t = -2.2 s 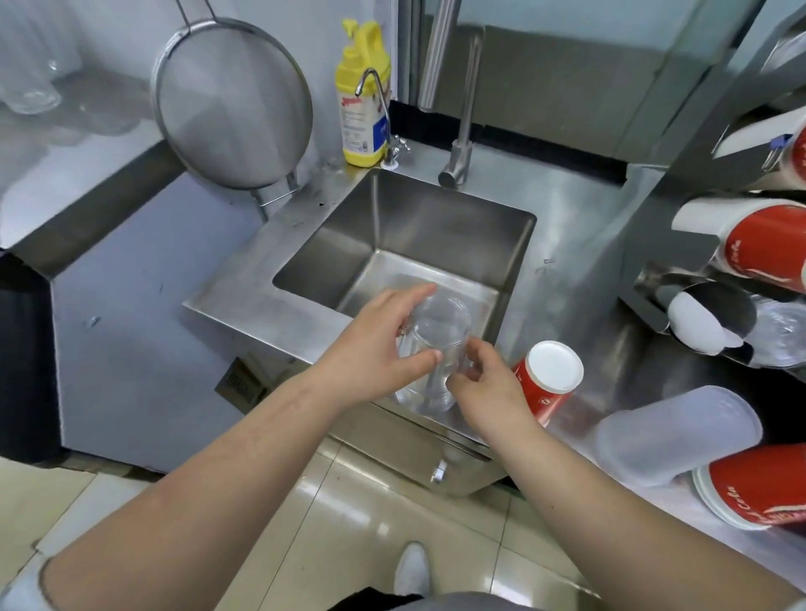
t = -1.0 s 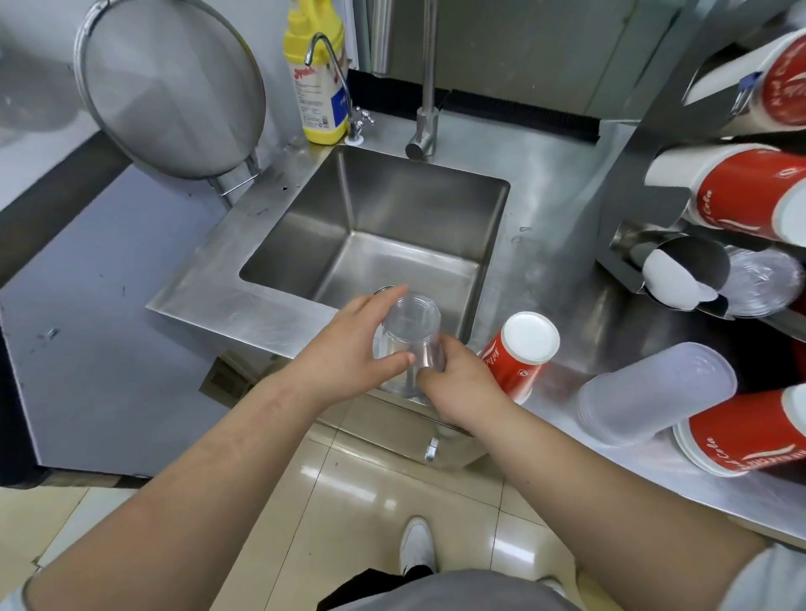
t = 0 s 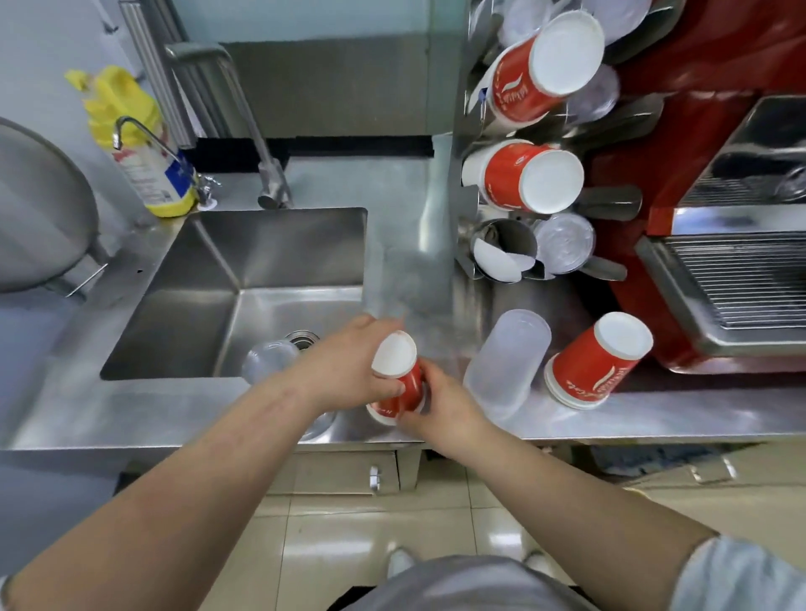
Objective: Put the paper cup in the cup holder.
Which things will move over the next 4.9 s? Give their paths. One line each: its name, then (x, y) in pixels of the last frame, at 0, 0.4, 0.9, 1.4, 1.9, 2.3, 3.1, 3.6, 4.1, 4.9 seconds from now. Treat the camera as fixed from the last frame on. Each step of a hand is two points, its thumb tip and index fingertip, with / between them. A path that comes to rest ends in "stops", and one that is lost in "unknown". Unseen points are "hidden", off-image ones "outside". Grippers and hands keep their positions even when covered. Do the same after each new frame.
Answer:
red paper cup stack: (395, 375) (400, 379) (442, 299) (734, 253) (696, 303) (649, 341) (619, 383) (623, 394) (700, 362) (711, 192)
left hand: (401, 387)/(406, 324) (406, 394)/(409, 340) (469, 334)/(453, 223) (761, 296)/(803, 164) (730, 330)/(736, 236) (672, 361)/(651, 283) (643, 413)/(619, 349) (637, 423)/(618, 362) (737, 409)/(738, 318) (693, 256)/(761, 107)
right hand: (392, 414)/(403, 364) (406, 420)/(407, 371) (447, 367)/(455, 292) (688, 329)/(718, 239) (658, 356)/(673, 297) (627, 386)/(625, 335) (601, 425)/(606, 373) (600, 432)/(607, 377) (649, 414)/(663, 323) (611, 241)/(669, 120)

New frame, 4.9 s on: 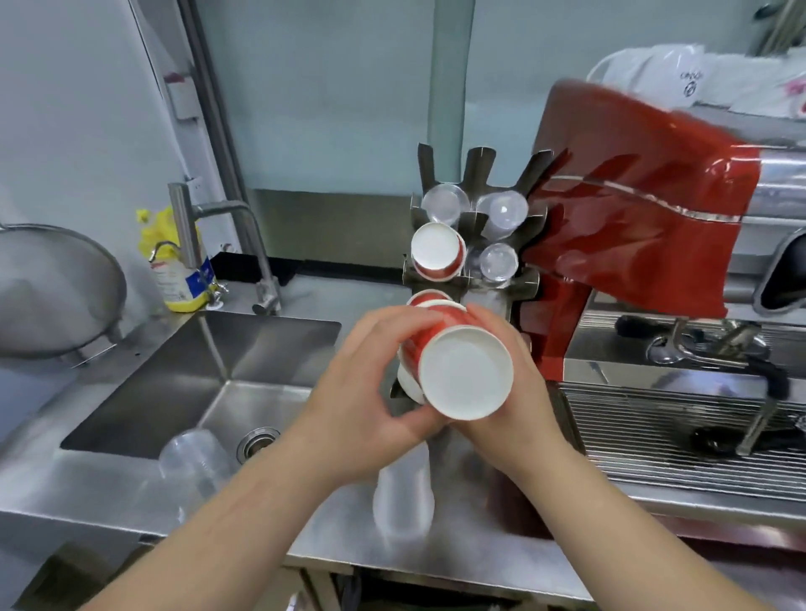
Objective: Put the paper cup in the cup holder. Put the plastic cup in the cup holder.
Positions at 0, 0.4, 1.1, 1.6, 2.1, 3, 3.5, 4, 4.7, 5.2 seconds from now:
red paper cup stack: (453, 359) (441, 349) (440, 343) (440, 342) (438, 339) (433, 322) stops
frosted plastic cup stack: (403, 491) (403, 491) (403, 491) (403, 491) (403, 491) (400, 478) (403, 495) (412, 450) (430, 241) (536, 76)
left hand: (451, 403)/(451, 314) (412, 367)/(415, 301) (422, 356)/(425, 301) (422, 353)/(425, 301) (419, 353)/(424, 300) (370, 493)/(382, 465) (390, 536)/(396, 510) (401, 487)/(399, 433) (390, 314)/(369, 245) (501, 164)/(505, 69)
right hand: (421, 383)/(443, 307) (402, 345)/(432, 295) (413, 347)/(443, 295) (417, 344)/(444, 295) (415, 345)/(441, 293) (392, 467)/(405, 421) (394, 499)/(401, 436) (405, 471)/(403, 393) (419, 273)/(450, 124) (526, 83)/outside

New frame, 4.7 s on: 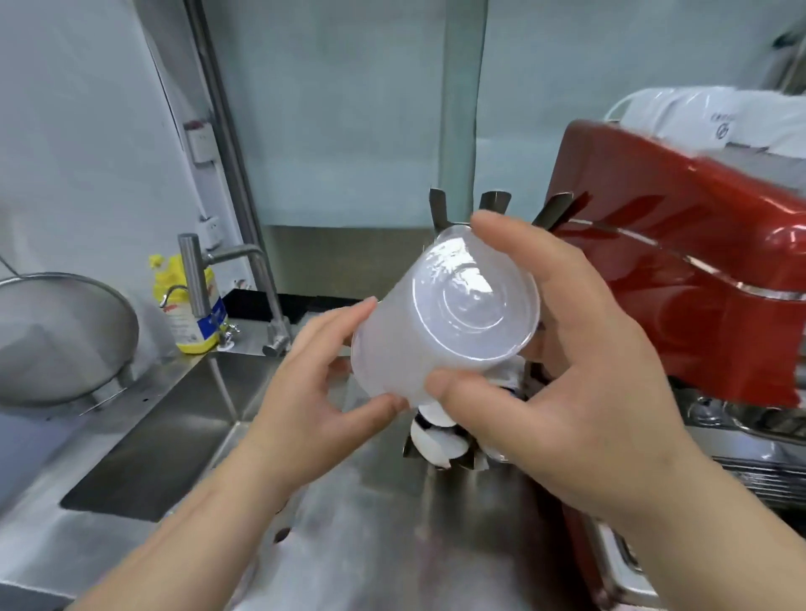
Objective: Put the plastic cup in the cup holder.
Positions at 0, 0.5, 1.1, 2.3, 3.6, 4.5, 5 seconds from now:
frosted plastic cup stack: (443, 317) (552, 149) (573, 177) (537, 227) (526, 253) (520, 253) (516, 247)
left hand: (400, 393)/(377, 311) (519, 224)/(520, 126) (547, 225)/(566, 132) (532, 255)/(550, 219) (512, 260)/(534, 225) (508, 257)/(520, 244) (479, 253)/(488, 244)
right hand: (431, 383)/(464, 217) (548, 156)/outside (568, 181)/(615, 79) (541, 228)/(561, 174) (530, 256)/(546, 212) (524, 263)/(536, 231) (533, 239)/(540, 239)

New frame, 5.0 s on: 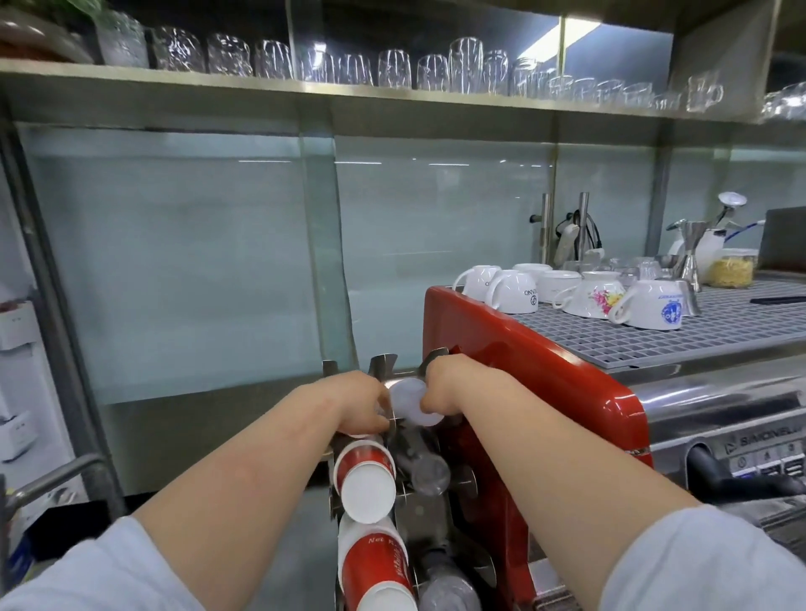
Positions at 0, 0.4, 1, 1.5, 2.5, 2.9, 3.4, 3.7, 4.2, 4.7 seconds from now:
clear plastic cup stack: hidden hidden outside outside outside outside (223, 473) (346, 410) (457, 366) (479, 433)
left hand: (386, 422)/(390, 407) (287, 472)/(295, 445) outside outside outside outside (238, 521)/(227, 409) (333, 449)/(326, 353) (422, 406)/(436, 314) (447, 466)/(481, 394)
right hand: (432, 403)/(436, 398) (351, 433)/(346, 416) outside outside outside outside (263, 483)/(252, 403) (380, 419)/(379, 348) (476, 380)/(496, 312) (488, 442)/(491, 372)

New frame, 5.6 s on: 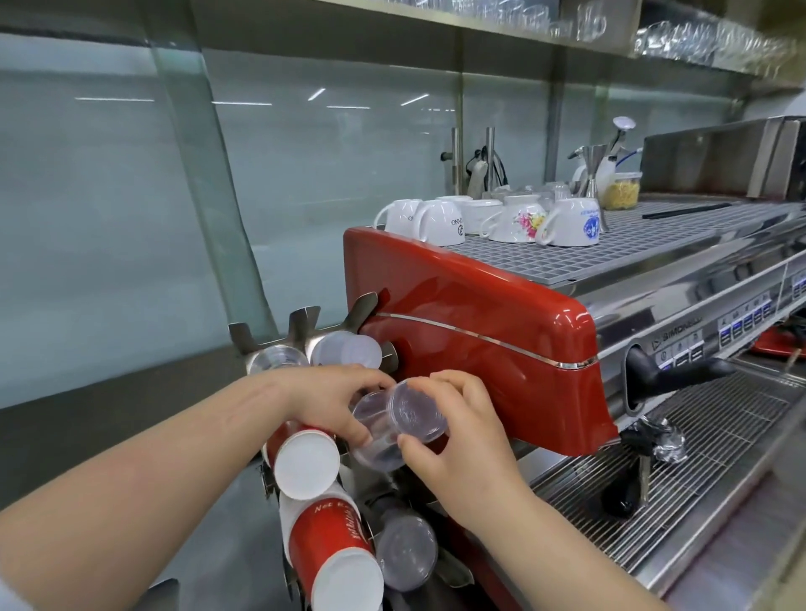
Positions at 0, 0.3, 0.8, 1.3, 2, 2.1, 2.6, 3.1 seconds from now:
clear plastic cup stack: (399, 422) (390, 409) (380, 407) (379, 409) (368, 411) (367, 412) (361, 413) (361, 419)
left hand: (370, 447)/(405, 397) (362, 435)/(393, 382) (360, 425)/(379, 390) (371, 416)/(393, 376) (351, 408)/(347, 395) (346, 409)/(349, 396) (343, 413)/(349, 396) (352, 399)/(367, 391)
right hand: (405, 439)/(398, 383) (395, 433)/(393, 379) (381, 431)/(381, 377) (379, 432)/(388, 371) (362, 434)/(377, 380) (361, 431)/(376, 379) (364, 429)/(372, 383) (372, 424)/(378, 399)

